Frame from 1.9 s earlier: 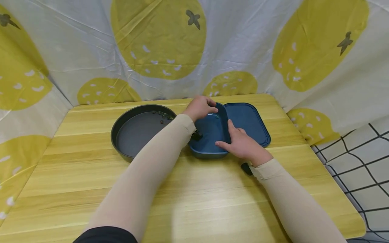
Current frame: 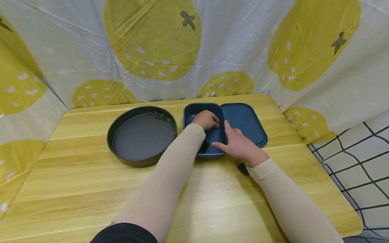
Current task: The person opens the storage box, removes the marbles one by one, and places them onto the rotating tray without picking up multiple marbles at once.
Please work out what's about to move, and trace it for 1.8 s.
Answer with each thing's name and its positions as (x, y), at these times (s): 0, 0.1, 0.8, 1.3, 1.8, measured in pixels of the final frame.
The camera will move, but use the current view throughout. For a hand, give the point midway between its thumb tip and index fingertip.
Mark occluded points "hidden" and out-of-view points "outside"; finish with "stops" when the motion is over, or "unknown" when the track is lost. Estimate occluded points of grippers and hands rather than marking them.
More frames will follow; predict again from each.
small glass marble: hidden hidden (214, 115) (191, 107) (162, 107)
left hand: (223, 125) (224, 124) (219, 115) (195, 106) (167, 106)

